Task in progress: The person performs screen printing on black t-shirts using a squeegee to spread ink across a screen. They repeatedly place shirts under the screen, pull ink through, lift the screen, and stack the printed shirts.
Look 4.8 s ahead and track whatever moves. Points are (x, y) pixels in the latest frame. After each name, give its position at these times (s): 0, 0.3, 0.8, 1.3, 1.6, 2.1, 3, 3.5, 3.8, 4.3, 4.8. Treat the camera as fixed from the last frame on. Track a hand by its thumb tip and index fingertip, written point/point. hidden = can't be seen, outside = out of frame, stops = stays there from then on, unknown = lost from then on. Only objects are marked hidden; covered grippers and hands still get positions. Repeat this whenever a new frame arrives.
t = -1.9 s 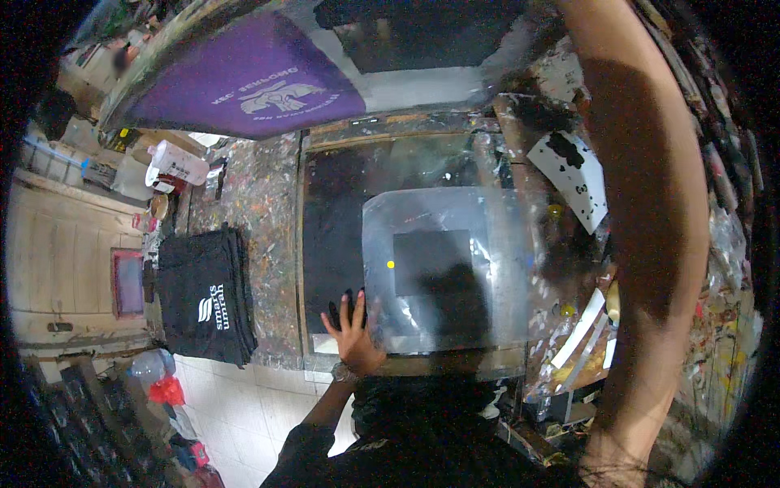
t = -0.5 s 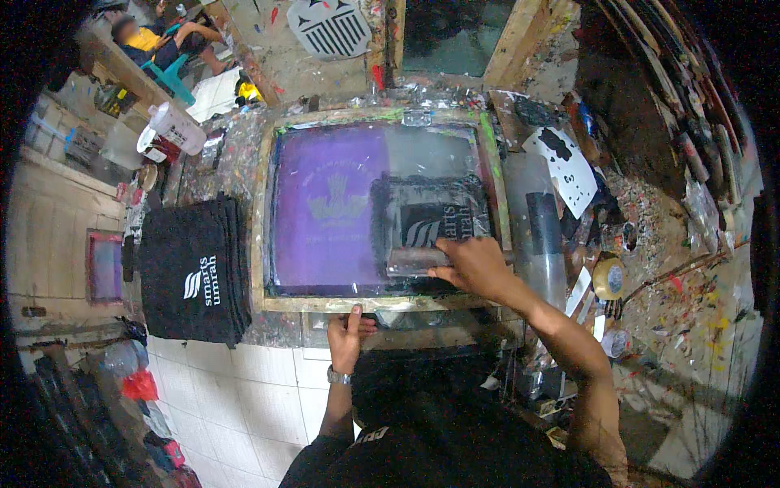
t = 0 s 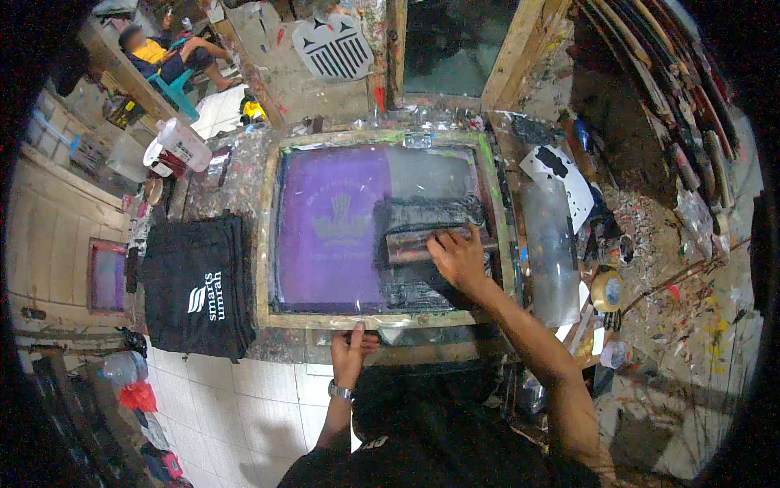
wooden screen printing frame with purple mesh: (383, 227) (379, 230) (380, 232) (385, 225) (399, 200) (384, 83) (378, 47) (366, 43) (368, 50) (359, 55) (363, 61)
wooden squeegee: (436, 245) (434, 256) (434, 252) (443, 289) (451, 204) (423, 3) outside hidden hidden hidden hidden
black shirt with white logo: (416, 251) (416, 251) (416, 251) (416, 251) (416, 251) (371, 256) (205, 278) stops
black shirt with white logo: (195, 287) (195, 287) (195, 287) (195, 287) (195, 287) (195, 287) (195, 287) (195, 287) (195, 287) (195, 287) (325, 281)
left hand: (360, 323)/(360, 330) (359, 324)/(364, 330) (358, 330)/(359, 336) (342, 322)/(347, 324) (323, 285)/(311, 272) (289, 247)/(283, 249) (448, 67)/(393, 15) (349, 268)/(345, 262) (335, 288)/(335, 287) (304, 270)/(296, 267) (392, 288)/(371, 259)
right hand: (437, 256)/(432, 244) (429, 263)/(431, 241) (423, 264)/(439, 244) (422, 300)/(442, 278) (431, 229)/(478, 199) (423, 4)/(483, 27) outside outside outside outside outside

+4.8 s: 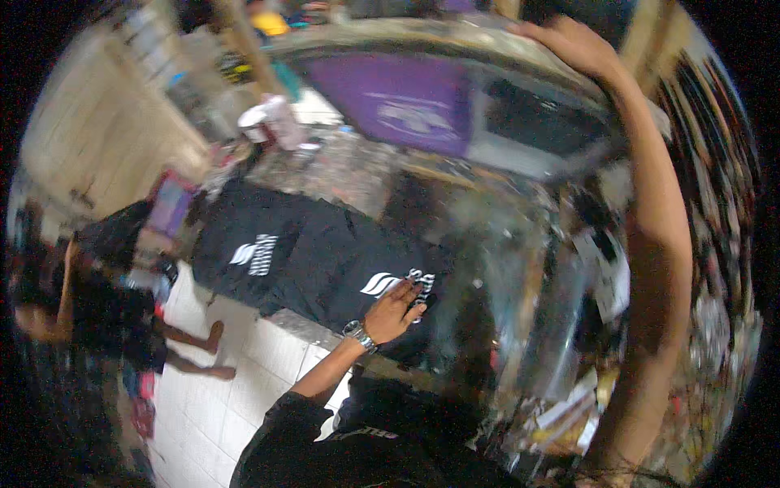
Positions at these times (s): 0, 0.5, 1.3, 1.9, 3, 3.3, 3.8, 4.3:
wooden screen printing frame with purple mesh: (463, 107) (474, 126) (483, 121) (492, 119) (468, 214) (442, 262) (433, 257) (436, 258)
wooden squeegee: hidden hidden hidden hidden (498, 194) (458, 340) (466, 314) (479, 280)
black shirt with white logo: (372, 281) (430, 300) (434, 283) (443, 294) (456, 305) stops
left hand: (425, 311)/(418, 280) (501, 327)/(510, 291) (435, 336)/(435, 307) (423, 345)/(425, 313) (396, 275)/(388, 250) (372, 324)/(374, 333) stops
right hand: (518, 26)/(550, 38) (518, 44)/(550, 39) (526, 41)/(555, 46) (521, 32)/(540, 29) (488, 208)/(538, 193) (437, 361)/(453, 343) (458, 328)/(472, 313) (476, 294)/(476, 282)

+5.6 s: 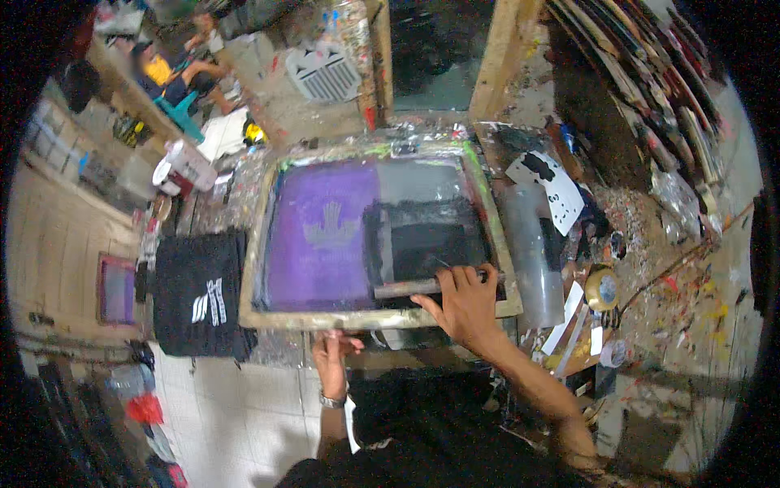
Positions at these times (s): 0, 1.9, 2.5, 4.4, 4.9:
wooden screen printing frame with purple mesh: (375, 237) (368, 79) (366, 68) hidden hidden
wooden squeegee: (429, 287) outside outside hidden hidden
left hand: (330, 327)/(339, 330) (379, 75)/(368, 11) (419, 135)/(393, 124) (341, 385)/(341, 377) (286, 382)/(290, 385)
right hand: (416, 299)/(443, 276) outside/(435, 4) outside/(435, 2) unknown

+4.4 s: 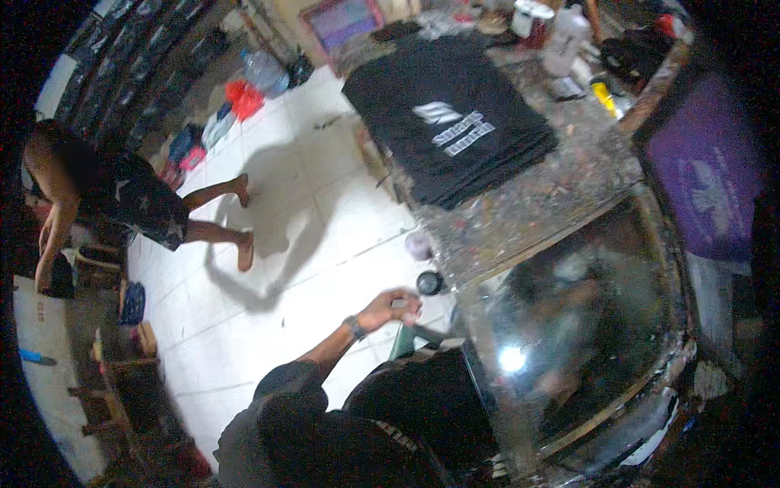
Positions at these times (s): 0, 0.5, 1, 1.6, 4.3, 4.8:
black shirt with white logo: (448, 120) (448, 120) (444, 104) (533, 269) (601, 337) (609, 339)
left hand: (412, 316)/(416, 308) (404, 269)/(403, 276) (472, 154)/(462, 147) (546, 374)/(577, 352) (505, 340)/(529, 317) (502, 345)/(532, 320)

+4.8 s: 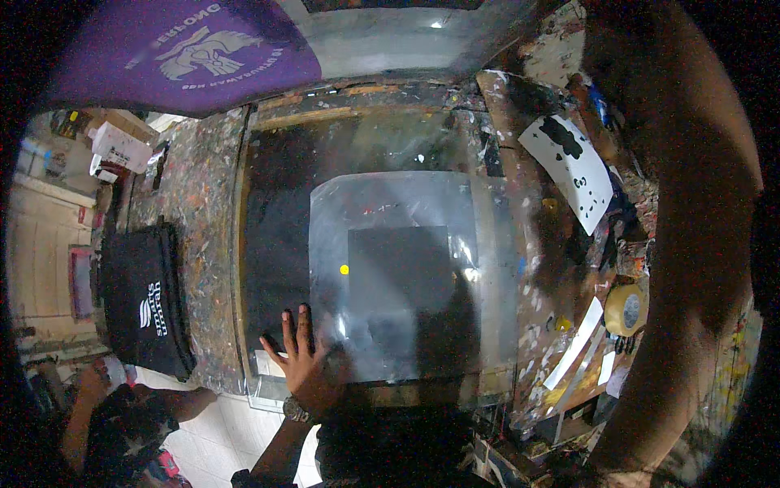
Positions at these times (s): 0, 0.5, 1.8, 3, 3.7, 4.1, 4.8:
wooden screen printing frame with purple mesh: hidden (281, 21) (327, 235) (336, 232) (187, 130) (255, 19) (306, 9)
wooden squeegee: hidden hidden (392, 307) (399, 333) outside hidden hidden
clear plastic alignment sheet: (400, 274) (408, 272) (540, 276) stops
black shirt with white logo: (356, 268) (322, 304) (322, 304) hidden (355, 269) (272, 251) (121, 292)
black shirt with white logo: (144, 300) (144, 300) (144, 300) (144, 300) (144, 300) (144, 300) (177, 291)
left hand: (340, 357)/(326, 320) (375, 345)/(365, 312) (289, 356)/(296, 356) (279, 355)/(294, 359) (244, 236)/(215, 228) (160, 255)/(150, 260) (182, 313)/(178, 314)

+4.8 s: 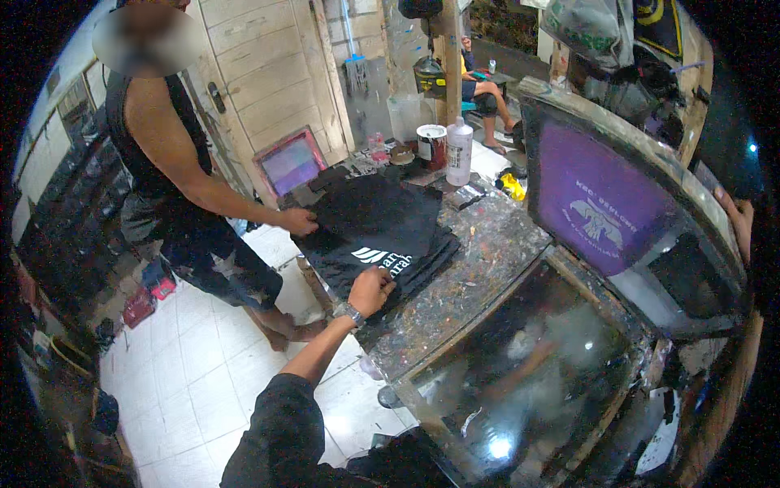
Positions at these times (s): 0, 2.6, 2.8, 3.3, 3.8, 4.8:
wooden screen printing frame with purple mesh: (634, 226) hidden (652, 246) (625, 247) (553, 360) (538, 355)
wooden squeegee: hidden hidden hidden (701, 239) (533, 441) (524, 442)
black shirt with white logo: (388, 266) (510, 382) (512, 379) (544, 399) stops
left hand: (393, 284)/(387, 280) (462, 423)/(484, 394) (465, 420)/(483, 393) (577, 422)/(589, 401) (456, 393)/(448, 393) (456, 400)/(450, 401)

